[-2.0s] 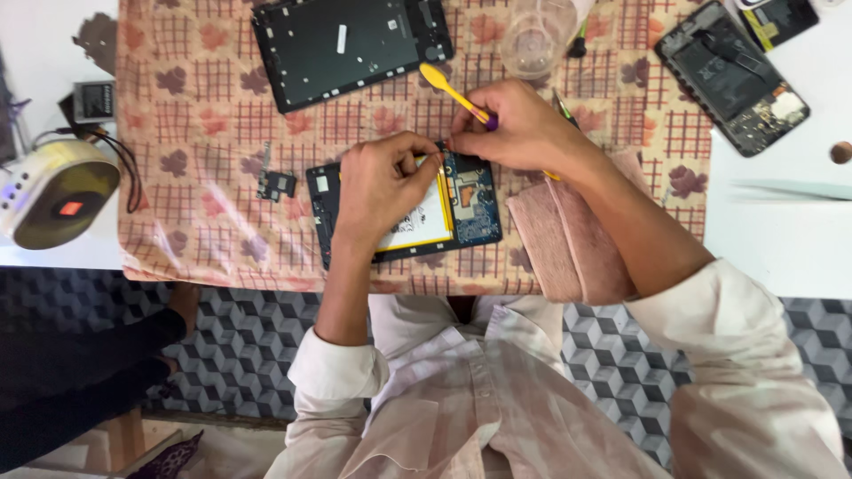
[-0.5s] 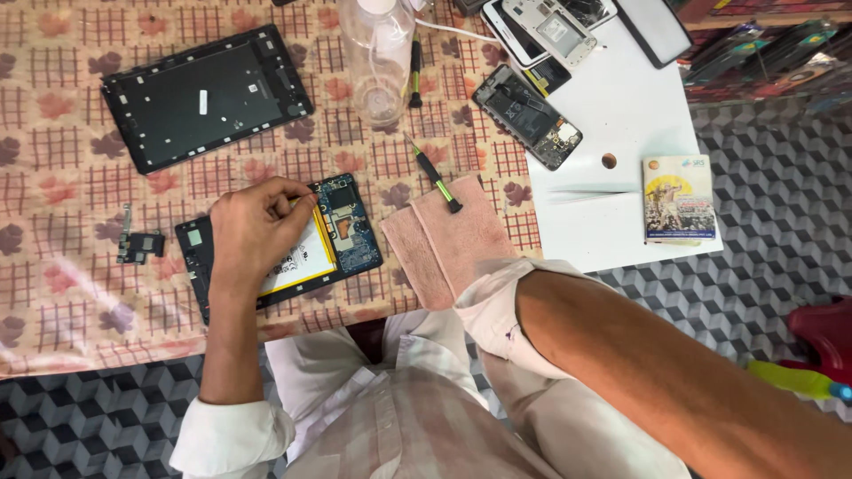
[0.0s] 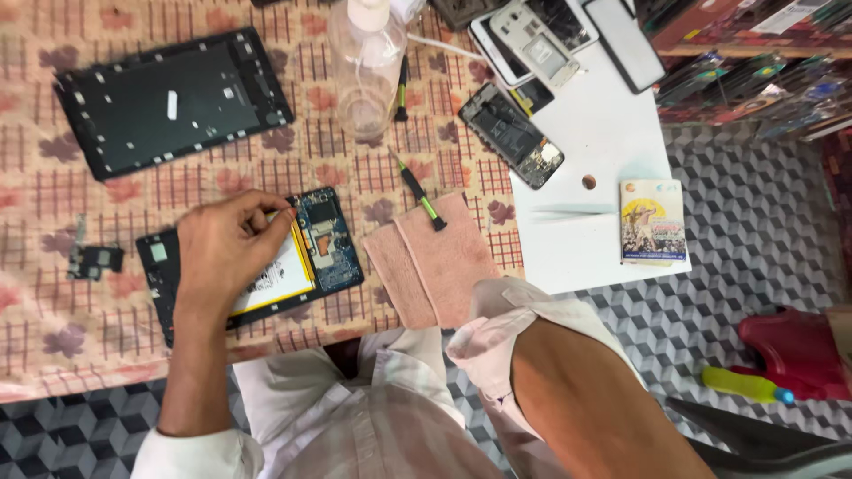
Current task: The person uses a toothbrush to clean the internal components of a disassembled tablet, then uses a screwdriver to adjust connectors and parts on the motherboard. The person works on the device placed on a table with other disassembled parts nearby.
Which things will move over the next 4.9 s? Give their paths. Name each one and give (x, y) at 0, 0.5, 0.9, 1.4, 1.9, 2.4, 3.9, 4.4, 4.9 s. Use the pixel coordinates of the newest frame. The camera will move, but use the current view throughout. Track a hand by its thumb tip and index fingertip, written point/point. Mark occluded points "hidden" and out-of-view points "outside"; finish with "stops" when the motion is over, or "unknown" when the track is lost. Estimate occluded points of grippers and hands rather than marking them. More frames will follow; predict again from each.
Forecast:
yellow and purple toothbrush: hidden hidden (336, 165) (368, 179) (340, 159) (343, 150) hidden hidden (377, 161)
left hand: (288, 215)/(281, 206) (296, 211)/(290, 205) (296, 210)/(293, 204) (294, 213)/(291, 208) (298, 210)/(296, 206) (317, 212)/(304, 199) (390, 271)/(388, 263) (455, 319)/(449, 281) (286, 220)/(280, 195)

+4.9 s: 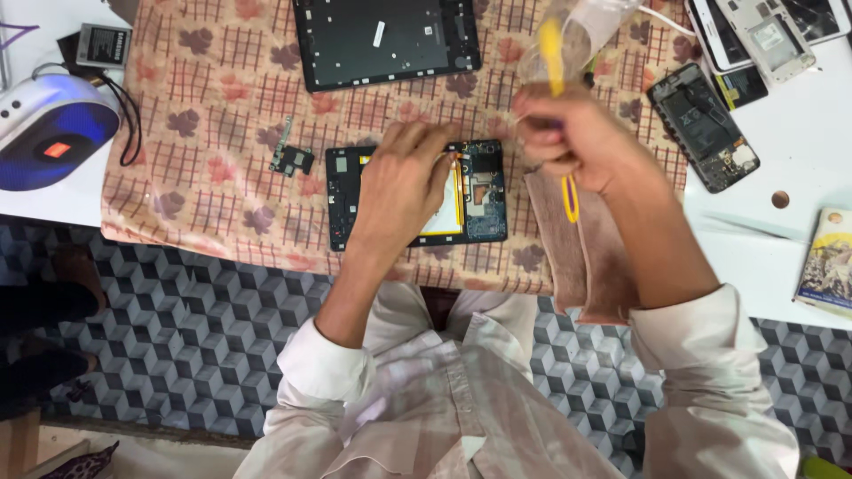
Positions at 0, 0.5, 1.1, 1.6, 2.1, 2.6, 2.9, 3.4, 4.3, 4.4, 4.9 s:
yellow and purple toothbrush: (559, 122) (529, 139) (524, 164) (515, 154) (515, 148) (514, 150) (513, 150) (510, 151) (504, 154) stops
left hand: (453, 162)/(455, 136) (455, 163)/(451, 154) (456, 161)/(454, 153) (451, 158)/(449, 151) stops
right hand: (523, 100)/(529, 107) (537, 154)/(482, 98) (476, 155)/(512, 154) (474, 153)/(486, 145) (472, 147)/(485, 140) (471, 148)/(482, 138) (471, 148)/(482, 138) (466, 158)/(480, 142) stops

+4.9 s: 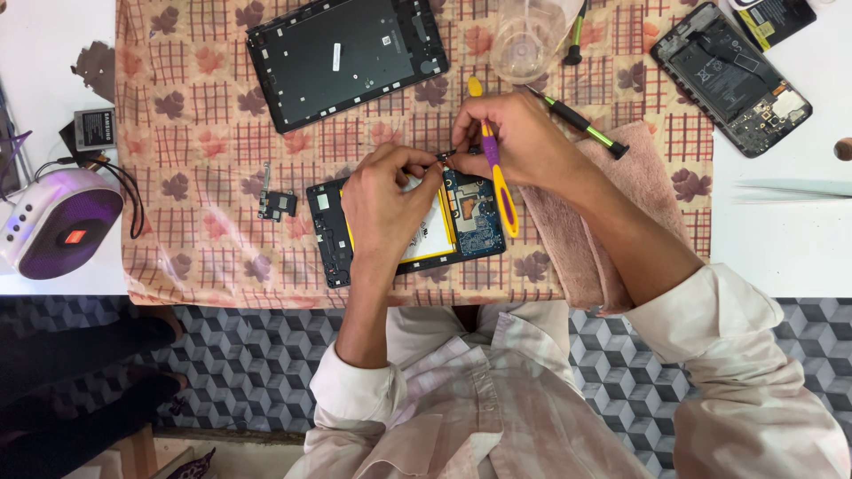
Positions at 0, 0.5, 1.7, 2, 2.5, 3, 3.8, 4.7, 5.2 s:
yellow and purple toothbrush: (491, 156) (488, 155) (501, 140) (498, 151) (494, 149) (491, 148) (488, 153) (485, 152) (481, 155)

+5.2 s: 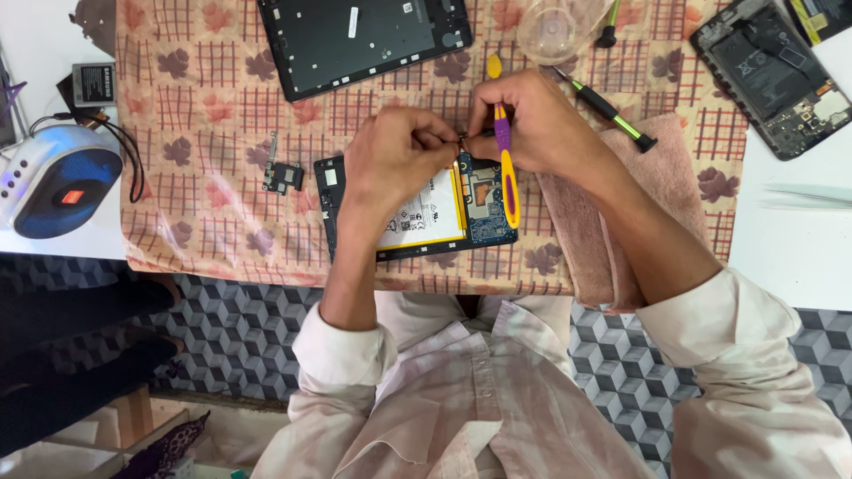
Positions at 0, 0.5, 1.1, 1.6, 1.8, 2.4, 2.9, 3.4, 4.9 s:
yellow and purple toothbrush: (503, 140) (507, 143) (577, 145) (611, 142) stops
black and green screwdriver: (603, 108) (603, 108) (605, 104) (606, 100) (591, 100) (527, 71) (492, 120) stops
right hand: (472, 151)/(479, 136) (473, 148)/(482, 137) (543, 145)/(551, 122) (605, 116)/(618, 88) (579, 109)/(585, 92) (486, 85)/(487, 86) (472, 144)/(486, 135) (470, 143)/(485, 140) (471, 148)/(484, 143)

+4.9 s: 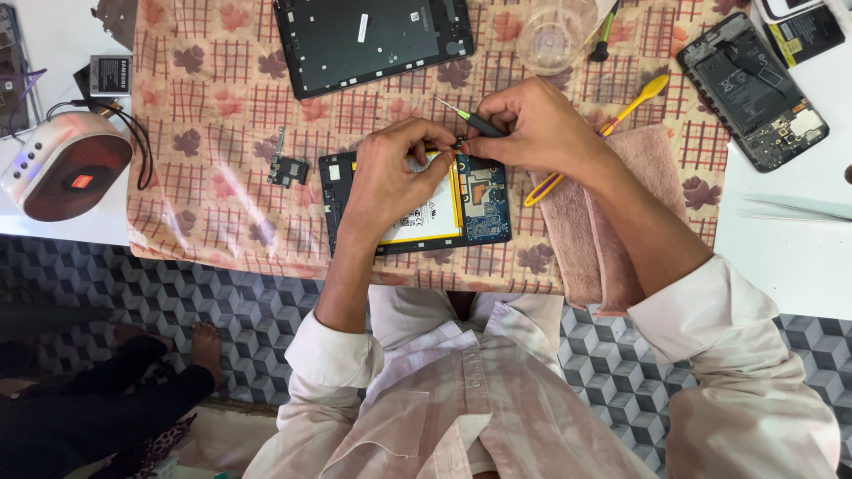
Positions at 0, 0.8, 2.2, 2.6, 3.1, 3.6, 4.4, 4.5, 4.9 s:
black and green screwdriver: (486, 128) (485, 128) (484, 135) (486, 130) (487, 129) (484, 133) (481, 128) (483, 124) (521, 115)
left hand: (447, 156)/(446, 138) (451, 153)/(445, 140) (446, 155)/(445, 135) (440, 155)/(438, 149) (437, 155)/(439, 154) (445, 152)/(443, 153) (448, 149)/(439, 142) stops
right hand: (470, 151)/(483, 147) (471, 146)/(492, 143) (472, 152)/(494, 147) (476, 147)/(486, 143) (476, 149)/(475, 140) (471, 155)/(486, 146) (471, 146)/(486, 140) (469, 138)/(485, 137) (482, 139)/(484, 125)

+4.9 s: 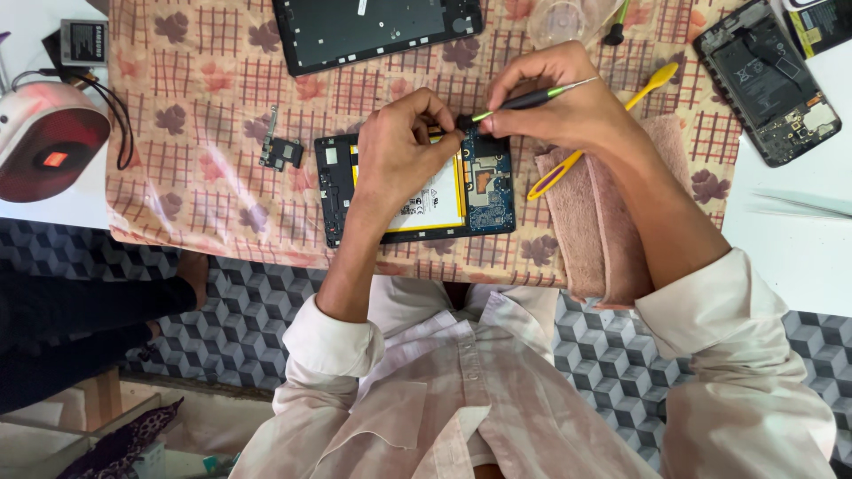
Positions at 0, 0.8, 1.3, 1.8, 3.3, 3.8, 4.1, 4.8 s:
right hand: (487, 124)/(491, 110) (493, 134)/(489, 123) (489, 118)/(488, 109) (497, 125)/(498, 116) (490, 127)/(490, 118) (493, 127)/(495, 120) (494, 108)/(498, 102) (491, 124)/(492, 115)

